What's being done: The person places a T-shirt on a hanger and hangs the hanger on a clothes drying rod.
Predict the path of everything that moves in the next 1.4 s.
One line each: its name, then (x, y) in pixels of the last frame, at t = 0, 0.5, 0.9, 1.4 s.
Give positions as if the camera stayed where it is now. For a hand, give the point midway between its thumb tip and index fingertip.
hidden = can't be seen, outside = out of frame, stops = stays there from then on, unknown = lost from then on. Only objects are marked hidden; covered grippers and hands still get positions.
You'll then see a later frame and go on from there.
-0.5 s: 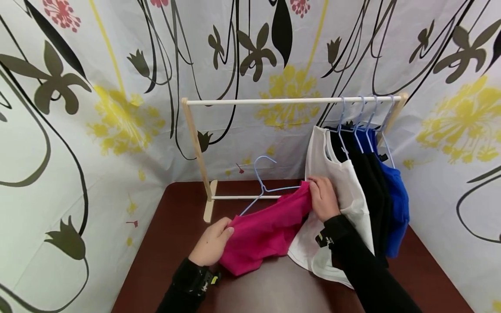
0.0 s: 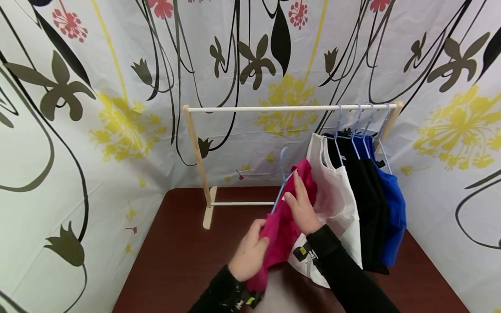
pink T-shirt: (283, 224) (294, 219) (295, 214) (300, 206)
light blue plastic hanger: (283, 182) (297, 155) (307, 137) (310, 131)
left hand: (272, 231) (295, 207) (301, 184) (308, 174)
right hand: (294, 182) (301, 158) (308, 143) (309, 147)

